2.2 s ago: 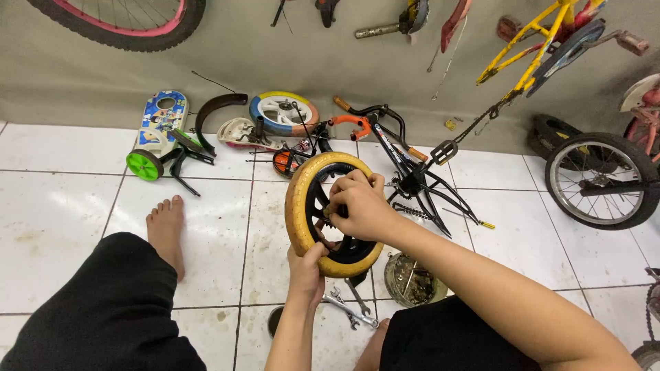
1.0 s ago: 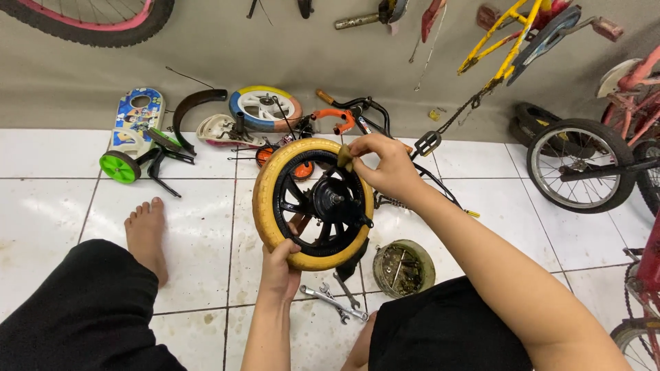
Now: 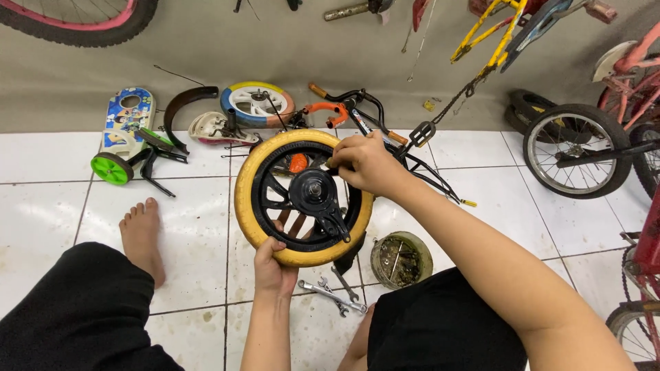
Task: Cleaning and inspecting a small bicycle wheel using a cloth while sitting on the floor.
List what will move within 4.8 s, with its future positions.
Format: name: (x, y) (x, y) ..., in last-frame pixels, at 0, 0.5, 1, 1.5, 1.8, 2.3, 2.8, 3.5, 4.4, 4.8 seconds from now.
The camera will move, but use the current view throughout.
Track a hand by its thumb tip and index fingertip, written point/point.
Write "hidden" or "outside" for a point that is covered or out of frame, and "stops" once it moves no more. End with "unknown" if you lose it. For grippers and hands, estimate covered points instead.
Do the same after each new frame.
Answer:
small black wheel with yellow tire: (303, 197) (291, 191) (268, 186) (290, 192) (298, 194) (265, 190) (265, 193) (265, 192) (276, 195) (293, 204)
small yellowish sponge: (330, 165) (319, 172) (300, 170) (308, 162) (312, 162) (321, 186) hidden hidden (314, 168) (328, 178)
left hand: (289, 243)/(274, 220) (283, 239)/(268, 218) (261, 232)/(249, 222) (280, 232)/(266, 225) (288, 237)/(277, 231) (239, 220)/(253, 231) (237, 221)/(255, 233) (251, 224)/(254, 227) (246, 217)/(259, 230) (258, 217)/(268, 232)
right hand: (342, 168)/(336, 170) (323, 179)/(311, 170) (306, 179)/(296, 173) (315, 169)/(307, 159) (316, 166)/(311, 161) (321, 194)/(318, 186) (298, 232)/(294, 228) (306, 220)/(299, 221) (320, 174)/(317, 159) (322, 185)/(326, 175)

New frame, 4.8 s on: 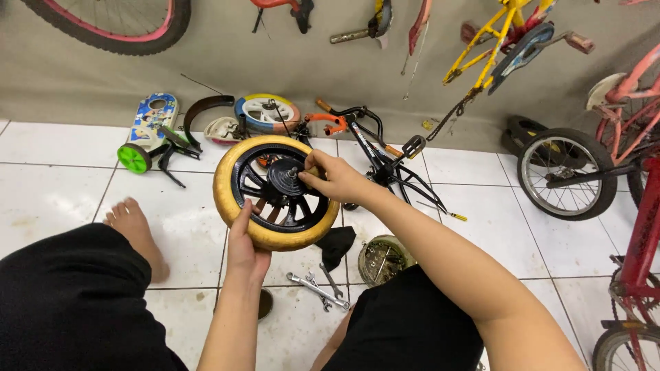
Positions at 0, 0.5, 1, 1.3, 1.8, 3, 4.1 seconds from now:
small black wheel with yellow tire: (276, 192) (277, 211) (252, 215) (260, 196) (278, 166) (257, 206) (263, 202)
small yellowish sponge: (309, 172) (301, 190) (294, 207) (298, 198) (305, 187) (290, 180) (282, 181)
left hand: (245, 200)/(253, 215) (272, 222)/(257, 218) (277, 238)/(213, 238) (262, 234)/(196, 216) (282, 229)/(248, 206) (280, 235)/(275, 219) (286, 240)/(279, 218)
right hand: (303, 177)/(308, 170) (293, 200)/(306, 201) (272, 212)/(286, 209) (278, 198)/(283, 203) (288, 187)/(299, 182) (279, 192)/(286, 173) (284, 187)/(280, 181)

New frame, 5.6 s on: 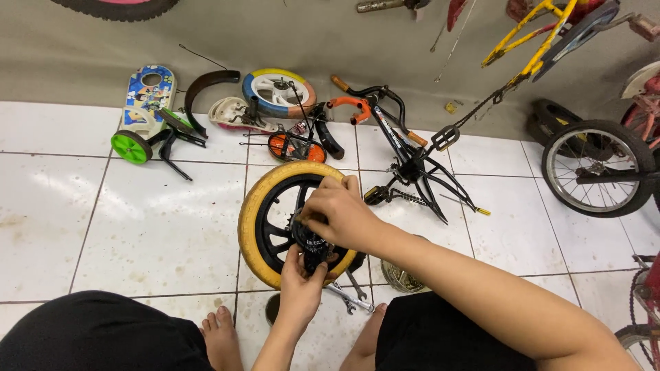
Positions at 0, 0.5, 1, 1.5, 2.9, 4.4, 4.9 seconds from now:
small black wheel with yellow tire: (299, 225) (299, 225) (301, 225) (302, 223) (267, 217) (297, 221) (301, 223)
small yellowish sponge: (300, 218) (303, 245) hidden hidden hidden (310, 214) (309, 208)
left hand: (324, 265)/(317, 244) (321, 265)/(314, 242) (321, 267)/(313, 245) (313, 260)/(309, 238) (244, 248)/(284, 226) (314, 261)/(311, 238) (319, 266)/(314, 242)
right hand: (310, 221)/(309, 222) (305, 250)/(305, 244) (299, 233)/(295, 232) (307, 246)/(297, 245) (308, 261)/(305, 257) (314, 218)/(308, 214) (323, 228)/(316, 225)

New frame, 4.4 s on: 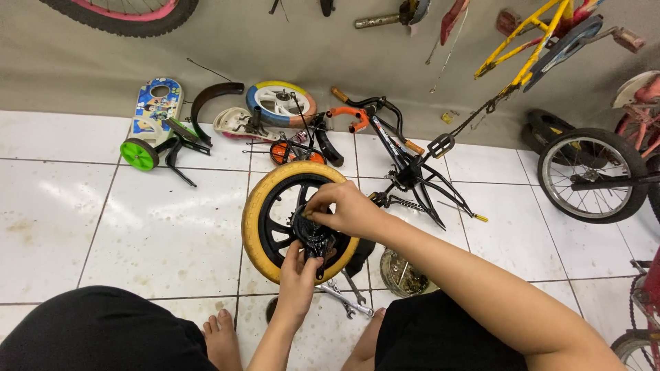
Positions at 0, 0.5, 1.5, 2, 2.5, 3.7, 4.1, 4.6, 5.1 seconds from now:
small black wheel with yellow tire: (300, 223) (304, 224) (288, 219) (278, 223) (287, 224) (294, 224) (297, 222) (292, 222) (288, 220)
small yellowish sponge: (311, 214) (310, 209) (307, 198) (304, 205) (301, 212) (308, 208) (318, 203) (308, 207) (303, 220)
left hand: (316, 261)/(313, 239) (321, 266)/(316, 243) (302, 259)/(300, 235) (293, 256)/(292, 236) (302, 259)/(305, 238) (318, 264)/(314, 237) (315, 262)/(311, 233) (313, 263)/(308, 233) (310, 260)/(303, 232)
right hand: (315, 218)/(309, 214) (324, 228)/(317, 226) (318, 206)/(310, 199) (310, 243)/(303, 239) (312, 220)/(305, 215) (308, 204)/(314, 206) (326, 204)/(318, 196) (314, 212)/(313, 200) (310, 221)/(310, 206)

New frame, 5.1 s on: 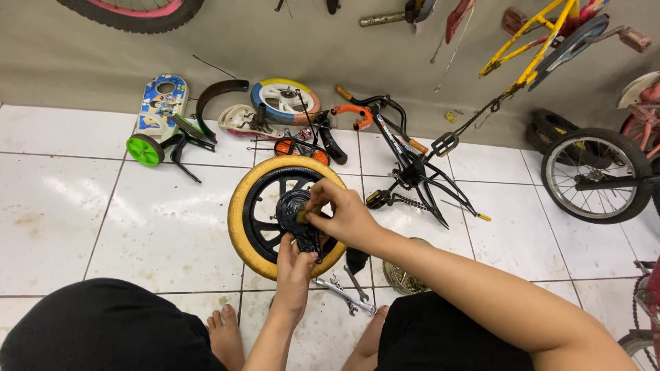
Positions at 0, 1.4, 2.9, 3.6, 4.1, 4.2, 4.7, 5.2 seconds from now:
small black wheel with yellow tire: (289, 217) (310, 221) (277, 223) (289, 217) (286, 225) (289, 223) (280, 212) (244, 220)
small yellowish sponge: (303, 216) hidden hidden (313, 221) (306, 225) (312, 205) (322, 198) (336, 199)
left hand: (310, 257)/(304, 229) (327, 267)/(314, 236) (253, 253)/(295, 224) (279, 248)/(307, 222) (282, 250)/(304, 228) (279, 249)/(307, 225) (269, 244)/(296, 220) (250, 230)/(265, 214)
right hand: (311, 218)/(311, 203) (319, 203)/(313, 204) (311, 238)/(310, 232) (317, 222)/(316, 220) (321, 233)/(311, 229) (325, 209)/(313, 209) (332, 198)/(327, 196) (337, 200)/(334, 195)

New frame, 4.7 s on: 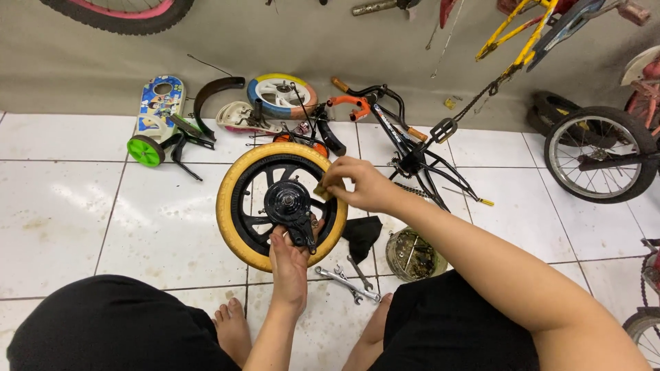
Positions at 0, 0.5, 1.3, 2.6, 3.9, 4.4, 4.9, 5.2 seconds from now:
small black wheel with yellow tire: (282, 206) (246, 215) (251, 212) (278, 214) (286, 212) (284, 217) (295, 211) (274, 213)
small yellowish sponge: (323, 191) (337, 192) hidden hidden hidden hidden hidden hidden
black cloth: (361, 236) (361, 236) (361, 236) (316, 142) (293, 239) (282, 235) (312, 188) (289, 214)
left hand: (272, 237)/(297, 213) (252, 224)/(266, 209) (258, 220)/(272, 210) (268, 235)/(299, 208) (261, 238)/(314, 222) (259, 241)/(304, 215) (267, 242)/(309, 216) (254, 240)/(294, 216)
right hand: (333, 190)/(328, 188) (338, 193)/(335, 188) (328, 253)/(332, 252) (337, 123)/(333, 119) (318, 259)/(310, 251) (312, 245)/(293, 239) (317, 176)/(317, 169) (313, 235)/(290, 212)

